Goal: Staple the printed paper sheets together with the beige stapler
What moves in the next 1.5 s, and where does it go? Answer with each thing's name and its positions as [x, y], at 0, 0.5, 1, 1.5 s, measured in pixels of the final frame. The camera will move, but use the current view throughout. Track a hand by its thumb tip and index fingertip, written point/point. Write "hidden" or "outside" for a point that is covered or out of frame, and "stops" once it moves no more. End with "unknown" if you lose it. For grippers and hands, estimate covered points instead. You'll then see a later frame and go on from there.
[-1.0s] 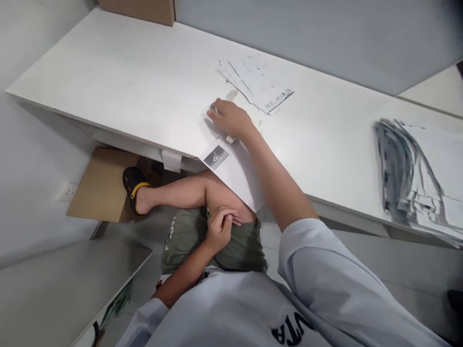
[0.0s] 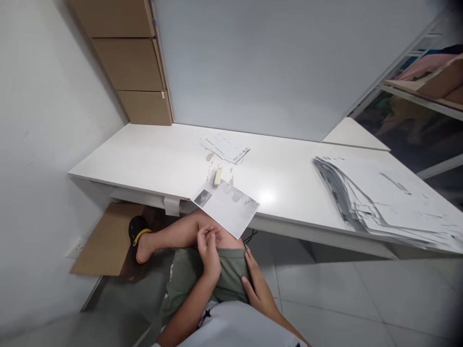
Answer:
printed paper sheets with dark photo: [226, 206] [224, 206] [310, 225] hidden
left hand: [214, 232]/[211, 228] [217, 215]/[214, 226] [241, 244]/[249, 228] [228, 220]/[234, 226]
right hand: [243, 272]/[243, 250] [253, 216]/[244, 211] [376, 234]/[365, 232] unknown

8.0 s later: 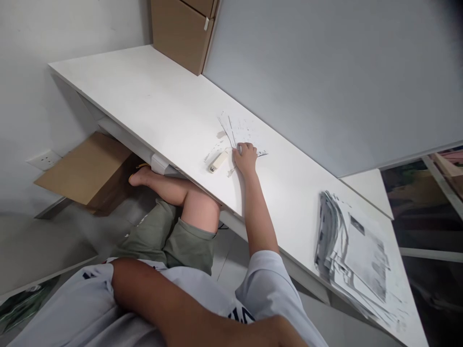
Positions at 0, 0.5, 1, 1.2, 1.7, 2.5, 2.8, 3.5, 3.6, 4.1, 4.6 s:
white paper sheets with printed text: [244, 136] [243, 136] [244, 134] [244, 136] [252, 127] [231, 202] [228, 200] [221, 201] [221, 202] [230, 202] [225, 178]
right hand: [235, 150]/[237, 145] [235, 150]/[237, 145] [236, 149]/[237, 145] [239, 146]/[237, 146] [267, 146]/[258, 143] [252, 244]/[246, 242] [252, 241]/[247, 236] [243, 239]/[242, 231] [242, 241]/[241, 233] [241, 239]/[249, 229] [228, 223]/[236, 208]

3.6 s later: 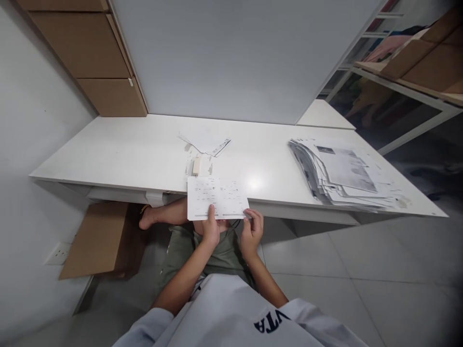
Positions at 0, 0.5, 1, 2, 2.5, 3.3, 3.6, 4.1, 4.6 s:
white paper sheets with printed text: [217, 199] [223, 195] [208, 180] [215, 184] [211, 185] [210, 183] [202, 186] [236, 184] [447, 137]
left hand: [211, 203]/[209, 201] [208, 201]/[211, 200] [212, 203]/[212, 204] [219, 211]/[211, 204] [218, 214]/[222, 214] [215, 215]/[212, 206] [220, 217]/[211, 205] [224, 213]/[217, 200] [226, 213]/[218, 196]
right hand: [248, 218]/[244, 213] [247, 217]/[249, 206] [231, 211]/[229, 196] [195, 186]/[193, 173] [190, 190]/[196, 171] [194, 182]/[195, 173] [206, 192]/[204, 177] [262, 206]/[256, 187] [395, 171]/[397, 149]

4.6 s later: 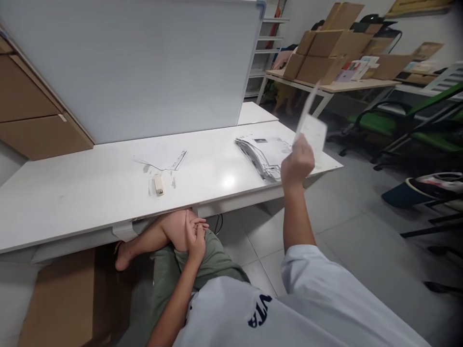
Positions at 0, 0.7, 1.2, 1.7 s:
white paper sheets with printed text: [310, 125] [274, 155] stops
white paper sheets with blank back: [163, 155] [163, 155] [160, 166] [159, 171]
left hand: [199, 224]/[189, 210] [206, 227]/[202, 217] [208, 230]/[208, 221] [204, 227]/[203, 220]
right hand: [299, 152]/[296, 137] [189, 178]/[186, 165] [168, 177]/[167, 168] [187, 167]/[185, 168]

